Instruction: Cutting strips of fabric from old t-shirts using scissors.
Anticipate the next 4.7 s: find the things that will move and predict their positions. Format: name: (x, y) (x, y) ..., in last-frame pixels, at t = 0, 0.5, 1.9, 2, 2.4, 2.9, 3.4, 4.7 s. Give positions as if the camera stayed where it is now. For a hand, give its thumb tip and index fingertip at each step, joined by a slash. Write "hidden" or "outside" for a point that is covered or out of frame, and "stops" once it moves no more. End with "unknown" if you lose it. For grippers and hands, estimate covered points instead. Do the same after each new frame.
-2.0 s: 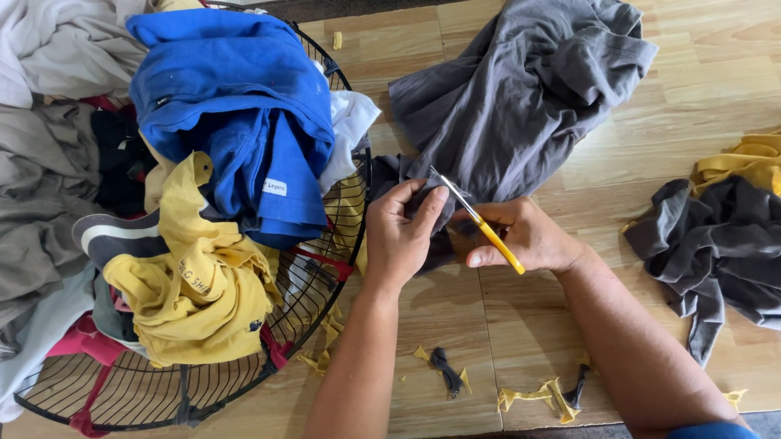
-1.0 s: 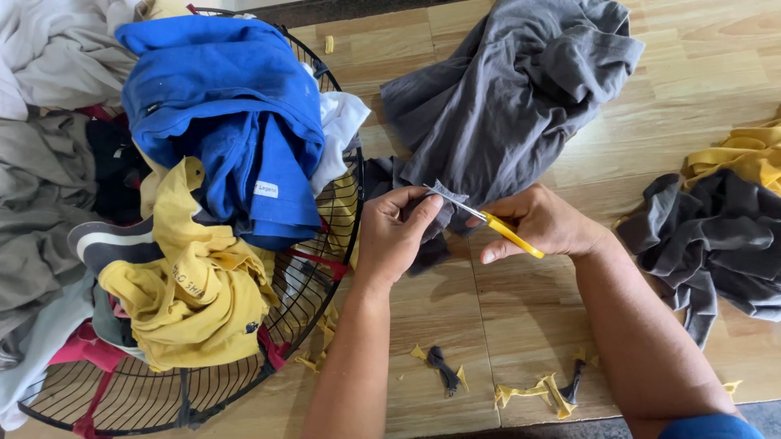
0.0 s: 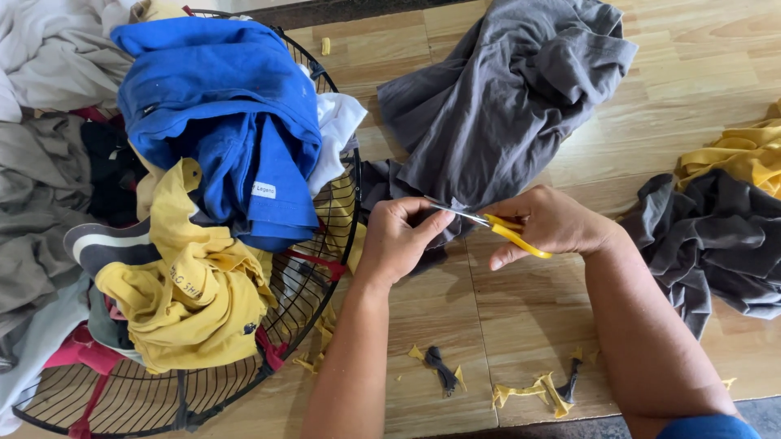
yellow-handled scissors: (489, 224) (492, 226) (486, 204) (499, 189) (512, 177) (518, 174) (521, 187) (537, 179)
left hand: (450, 216)/(449, 214) (448, 222)/(444, 219) (451, 220)/(446, 213) (453, 207)/(448, 198) (444, 201)/(442, 192) (468, 205)/(469, 198) (446, 210)/(445, 199) (465, 220)/(454, 211)
right hand: (495, 275)/(486, 228) (498, 275)/(491, 233) (472, 248)/(464, 220) (458, 234)/(457, 187) (463, 209)/(471, 175) (472, 199)/(476, 170) (469, 207)/(478, 166) (483, 205)/(494, 167)

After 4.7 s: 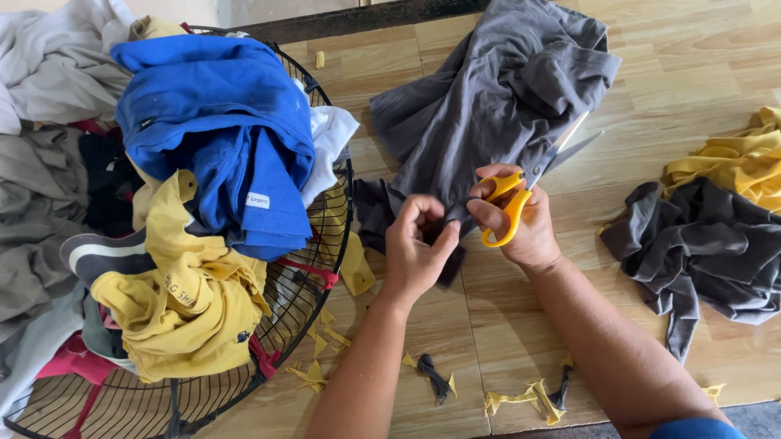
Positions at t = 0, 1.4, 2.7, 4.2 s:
yellow-handled scissors: (526, 184) (506, 187) (492, 192) (464, 230)
left hand: (457, 224)/(446, 216) (448, 220)/(438, 204) (425, 196)/(433, 201) (437, 201)/(442, 208)
right hand: (475, 210)/(484, 173) (454, 212)/(462, 181) (447, 211)/(457, 184) (446, 268)/(466, 245)

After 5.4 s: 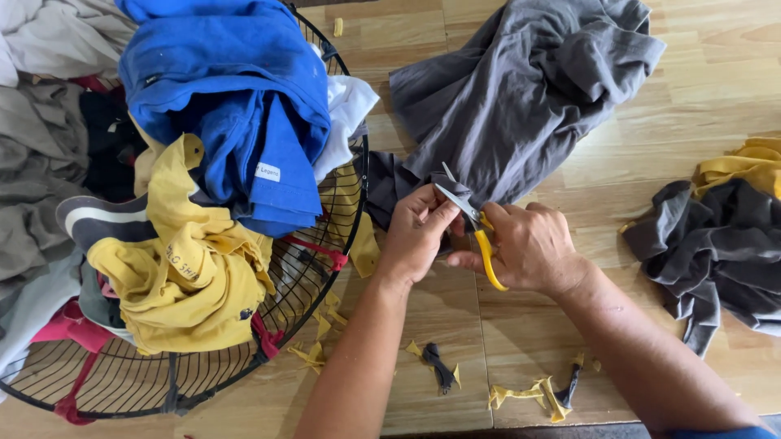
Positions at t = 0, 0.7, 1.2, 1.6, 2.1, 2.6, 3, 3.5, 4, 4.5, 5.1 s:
yellow-handled scissors: (477, 228) (520, 181) (508, 190) (528, 175) (523, 172) (486, 206) (469, 230) (468, 227) (472, 226) stops
left hand: (463, 201)/(463, 209) (453, 199)/(439, 187) (466, 214)/(467, 189) (473, 207)/(468, 199) (464, 203)/(467, 198) (425, 178)/(427, 172) (419, 174)/(419, 167) (436, 178)/(431, 174) (451, 193)/(451, 200) (447, 194)/(447, 209) (443, 193)/(450, 199)
right hand: (455, 259)/(493, 231) (489, 208)/(497, 168) (479, 207)/(484, 167) (482, 202)/(490, 161) (477, 212)/(484, 159) (466, 241)/(452, 224) (463, 256)/(456, 267) (455, 258)/(455, 253) (445, 264)/(475, 238) (449, 258)/(472, 231) (461, 257)/(474, 262)

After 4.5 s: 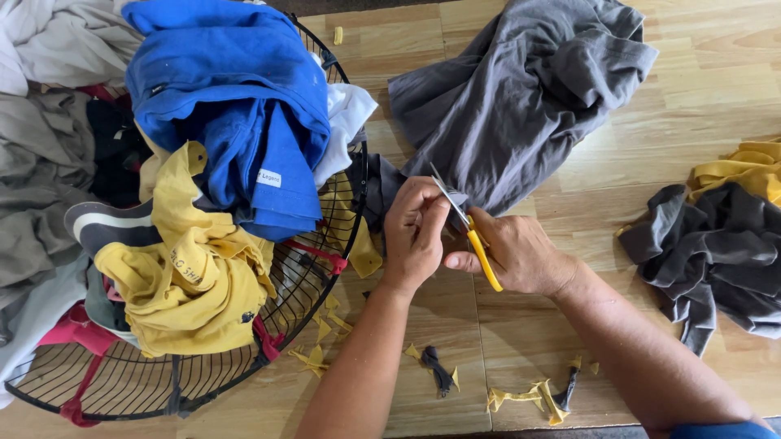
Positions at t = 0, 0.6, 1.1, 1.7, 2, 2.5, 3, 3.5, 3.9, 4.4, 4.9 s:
yellow-handled scissors: (471, 230) (475, 226) (486, 231) (534, 181) (677, 140) (685, 140) (536, 198) (531, 184) (545, 168) (514, 200) (552, 169)
left hand: (448, 196)/(449, 211) (445, 196)/(452, 202) (415, 185)/(419, 181) (496, 218)/(496, 204) (424, 208)/(427, 181) (427, 196)/(412, 176) (432, 217)/(418, 158) (438, 217)/(466, 179) (477, 230)/(477, 225) (458, 209)/(462, 206) (441, 213)/(446, 201)
right hand: (451, 260)/(474, 233) (462, 258)/(476, 264) (484, 272)/(494, 265) (493, 225)/(494, 181) (613, 141)/(633, 119) (626, 141)/(679, 118) (492, 190)/(507, 172) (485, 221)/(488, 180) (496, 197)/(499, 168) (498, 267)/(468, 196) (506, 199)/(508, 162)

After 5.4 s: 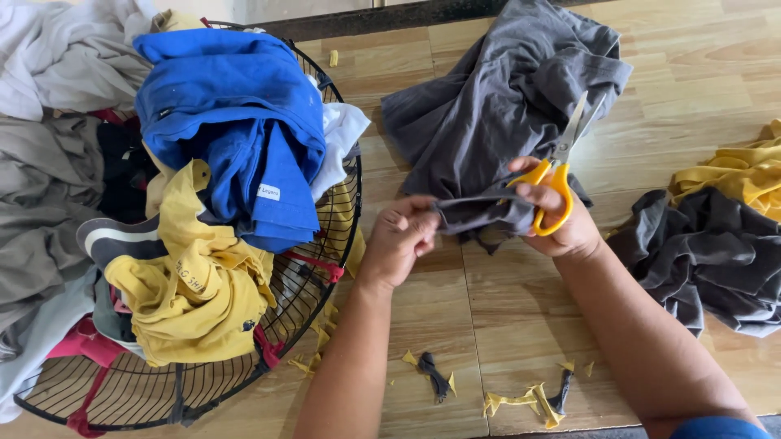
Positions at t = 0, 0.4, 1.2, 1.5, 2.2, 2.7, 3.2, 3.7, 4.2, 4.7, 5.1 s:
yellow-handled scissors: (558, 163) (560, 191) (505, 207) (527, 195) (530, 200) (519, 196) (473, 223) (465, 234) stops
left hand: (435, 218)/(436, 206) (430, 203)/(419, 183) (466, 230)/(450, 176) (459, 234)/(464, 221) (463, 223)/(462, 214) (469, 229)/(465, 221) (429, 193)/(427, 195) (431, 195)/(424, 198) (431, 192)/(423, 200) (432, 190)/(429, 204) (435, 193)/(432, 205)
right hand: (525, 192)/(516, 163) (496, 184)/(530, 160) (461, 234)/(469, 205) (477, 217)/(490, 189) (478, 228)/(489, 201) (475, 222)/(481, 191) (452, 261)/(449, 229) (442, 273)/(452, 225) (441, 263)/(458, 236) (445, 268)/(468, 245) (443, 274)/(464, 242)

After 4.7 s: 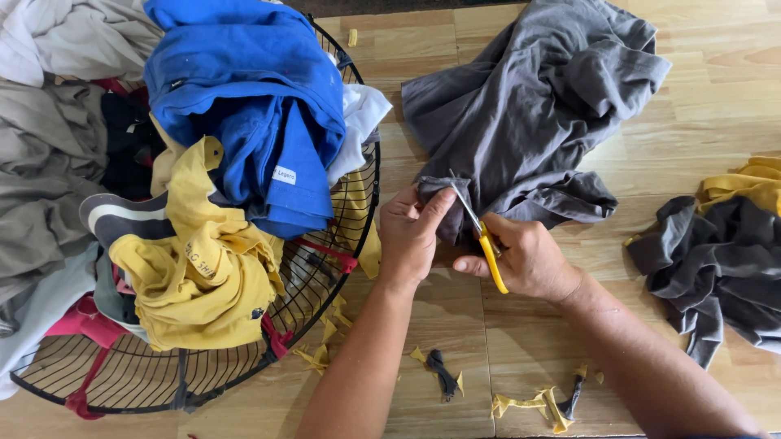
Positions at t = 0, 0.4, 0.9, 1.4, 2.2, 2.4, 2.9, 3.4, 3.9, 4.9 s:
yellow-handled scissors: (482, 235) (483, 238) (485, 235) (492, 231) (494, 234) (494, 234) (501, 232) (497, 232) (490, 238) (489, 233)
left hand: (454, 187)/(449, 201) (456, 190)/(452, 202) (453, 189)/(449, 199) (457, 197)/(449, 206) (452, 197)/(452, 204) (458, 204)/(457, 207) (458, 219)/(455, 202) (452, 205)/(443, 208) stops
right hand: (459, 268)/(485, 245) (457, 274)/(481, 241) (464, 265)/(492, 249) (476, 263)/(505, 249) (480, 274)/(496, 254) (481, 276)/(499, 255) (492, 271)/(508, 260) (485, 270)/(498, 261) (473, 277)/(485, 252) (475, 266)/(502, 250)

